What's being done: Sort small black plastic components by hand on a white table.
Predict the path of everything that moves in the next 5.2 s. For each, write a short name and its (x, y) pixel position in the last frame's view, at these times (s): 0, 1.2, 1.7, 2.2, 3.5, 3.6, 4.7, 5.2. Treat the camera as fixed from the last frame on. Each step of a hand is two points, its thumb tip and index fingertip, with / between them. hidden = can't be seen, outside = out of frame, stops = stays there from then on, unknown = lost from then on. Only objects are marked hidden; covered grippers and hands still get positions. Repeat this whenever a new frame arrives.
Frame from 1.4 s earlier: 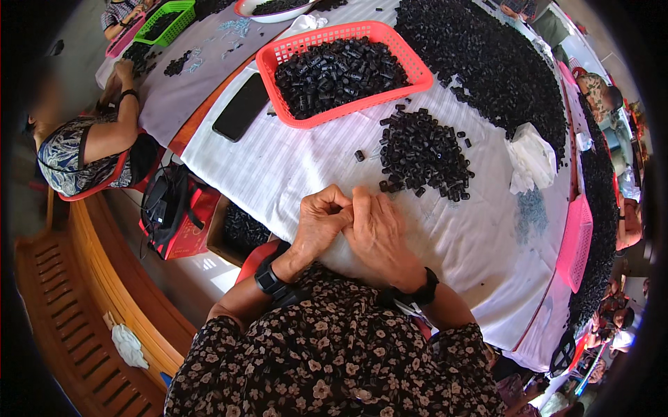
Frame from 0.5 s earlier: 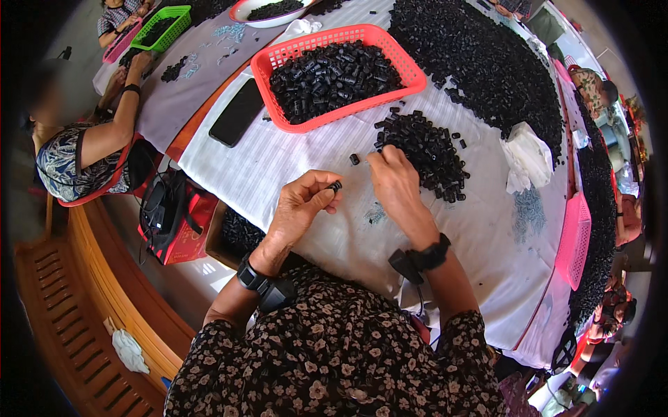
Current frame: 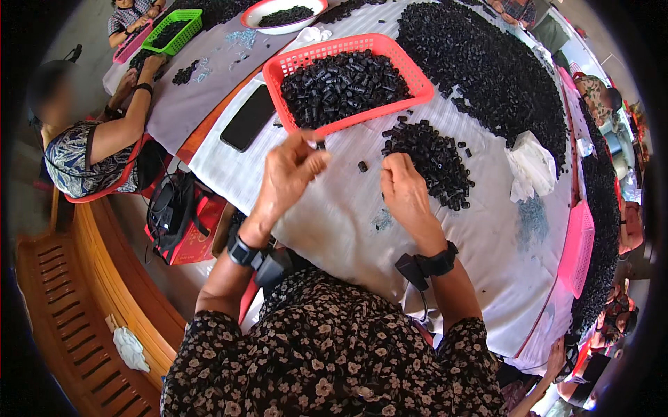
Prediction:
small black plastic cap: (362, 166) (382, 198) (381, 206) (375, 211) (365, 223) (353, 208) (343, 202) (344, 202)
left hand: (328, 154)/(322, 138) (376, 202)/(386, 192) (376, 212)/(385, 200) (372, 215)/(379, 206) (360, 223)/(366, 219) (347, 209)/(355, 207) (336, 203)/(344, 200) (336, 203)/(343, 201)
right hand: (386, 172)/(387, 168) (403, 203)/(406, 197) (403, 204)/(398, 209) (390, 212)/(394, 204) (384, 222)/(388, 222) (398, 214)/(400, 215) (390, 230)/(389, 219) (394, 227)/(394, 216)

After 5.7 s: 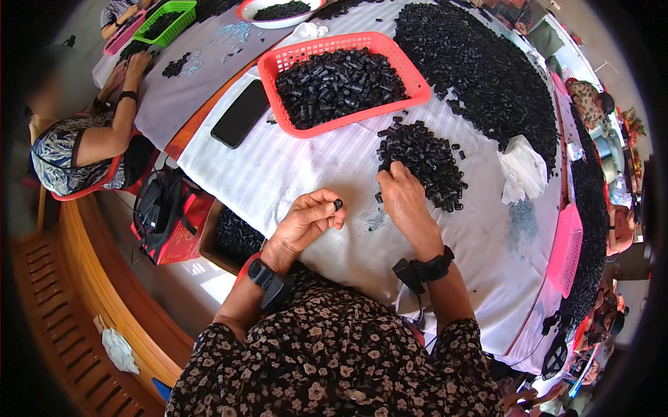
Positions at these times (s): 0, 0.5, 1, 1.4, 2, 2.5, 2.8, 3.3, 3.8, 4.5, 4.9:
small black plastic cap: (338, 204) (341, 207) (354, 209) (359, 212) (355, 200) (351, 191) (349, 185) hidden hidden hidden hidden
small black plastic insert: hidden (378, 196) (368, 205) (367, 209) hidden hidden hidden hidden hidden hidden hidden
left hand: (331, 204)/(338, 201) (334, 208)/(342, 204) (348, 211)/(355, 205) (357, 213)/(360, 210) (351, 216)/(352, 216) (349, 211)/(350, 214) (344, 185)/(344, 187) (319, 92)/(315, 86) (353, 175)/(359, 170) (393, 197)/(390, 191) (391, 187)/(394, 180)
right hand: (387, 185)/(385, 184) (383, 187)/(383, 184) (372, 206)/(369, 200) (371, 213)/(370, 207) (355, 221)/(358, 201) (352, 221)/(358, 206) (421, 225)/(426, 222) (422, 223)/(425, 223) (430, 219)/(434, 216) (419, 223)/(424, 219) (429, 221)/(431, 216)

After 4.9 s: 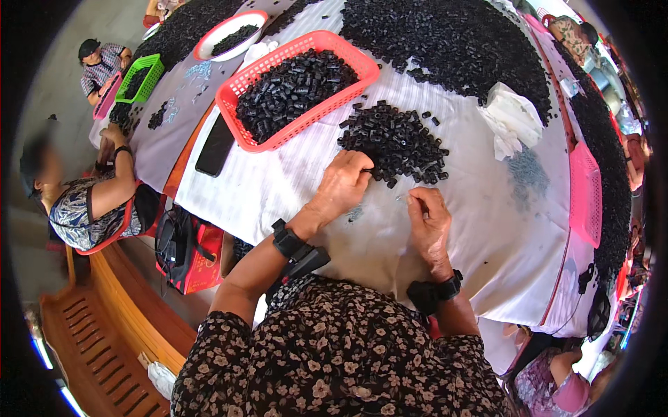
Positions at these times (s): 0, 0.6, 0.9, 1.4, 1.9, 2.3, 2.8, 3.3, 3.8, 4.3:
small black plastic cap: hidden hidden hidden hidden hidden (343, 172) (333, 185) (333, 204) (332, 238) (330, 233)
left hand: (367, 174)/(367, 167) (355, 162)/(353, 155) (333, 157)/(333, 151) (312, 184)/(316, 177) (350, 192)/(352, 180) (340, 179)/(345, 169) (326, 187)/(334, 178) (326, 205)/(334, 197) (331, 240)/(336, 236) (328, 236)/(331, 232)
right hand: (413, 200)/(414, 194) (413, 202)/(415, 194) (412, 201)/(413, 195) (410, 201)/(410, 197) (409, 200)/(411, 196) (408, 200)/(410, 195) (386, 203)/(383, 194) (342, 203)/(340, 198) (340, 239)/(344, 237) (336, 235)/(340, 231)

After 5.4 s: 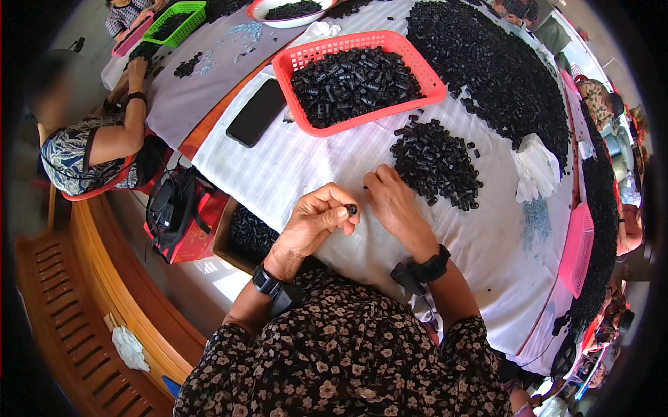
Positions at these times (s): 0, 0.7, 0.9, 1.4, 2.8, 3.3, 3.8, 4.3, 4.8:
small black plastic cap: (351, 210) (363, 208) (363, 208) hidden hidden (365, 205) (373, 213) (376, 215) hidden
small black plastic insert: (365, 187) (368, 205) hidden hidden hidden (379, 204) (381, 215) hidden hidden
left hand: (345, 209)/(351, 204) (358, 208)/(360, 206) (361, 210)/(360, 209) (353, 210)/(353, 214) (357, 201)/(356, 204) (360, 205)/(361, 203) (368, 213)/(370, 210) (371, 216)/(373, 213) (365, 216)/(363, 218)
right hand: (374, 190)/(373, 184) (374, 208)/(374, 204) (372, 213)/(371, 205) (354, 216)/(357, 197) (363, 214)/(365, 198) (382, 209)/(382, 198) (389, 216)/(388, 209) (384, 219)/(386, 208) (369, 226)/(372, 206)

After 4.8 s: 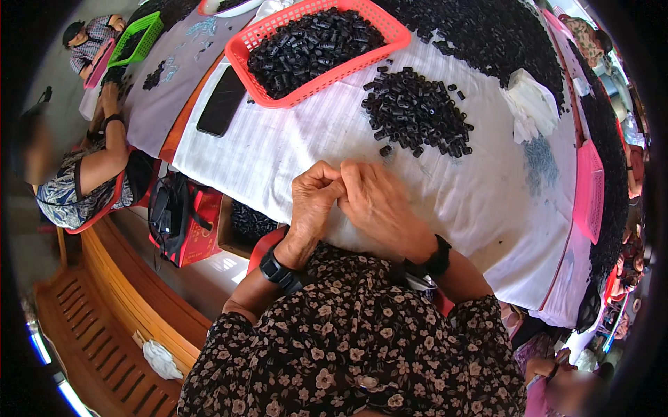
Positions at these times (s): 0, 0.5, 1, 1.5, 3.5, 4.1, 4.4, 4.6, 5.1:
left hand: (347, 181)/(345, 182) (339, 172)/(338, 178) (339, 169)/(338, 175) (338, 168)/(339, 172) (352, 150)/(361, 140) (324, 133)/(331, 124) (348, 134)/(348, 131) (358, 145)/(357, 143) (386, 148)/(378, 142)
right hand: (352, 190)/(349, 169) (343, 180)/(343, 159) (343, 180)/(342, 162) (349, 181)/(350, 165) (428, 171)/(431, 167) stops

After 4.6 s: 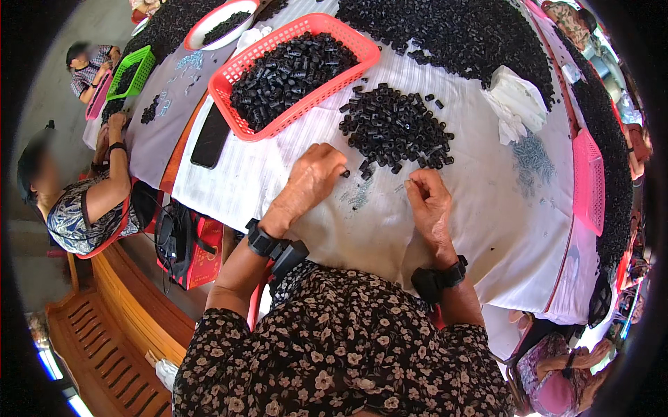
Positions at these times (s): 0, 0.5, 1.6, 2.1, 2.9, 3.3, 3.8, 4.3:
small black plastic cap: hidden hidden (326, 170) (331, 174) (340, 182) (327, 172) (333, 176) (340, 182)
left hand: (340, 167)/(338, 165) (368, 166)/(359, 162) (320, 155)/(323, 134) (346, 170)/(350, 163) (338, 188)/(345, 178) (318, 168)/(320, 161) (332, 183)/(340, 169) (335, 187)/(340, 177)
right hand: (410, 185)/(414, 180) (410, 185)/(413, 180) (409, 185)/(412, 181) (412, 185)/(413, 180) (382, 191)/(380, 180) (389, 186)/(390, 190) (376, 192)/(374, 186) (374, 193)/(374, 188)

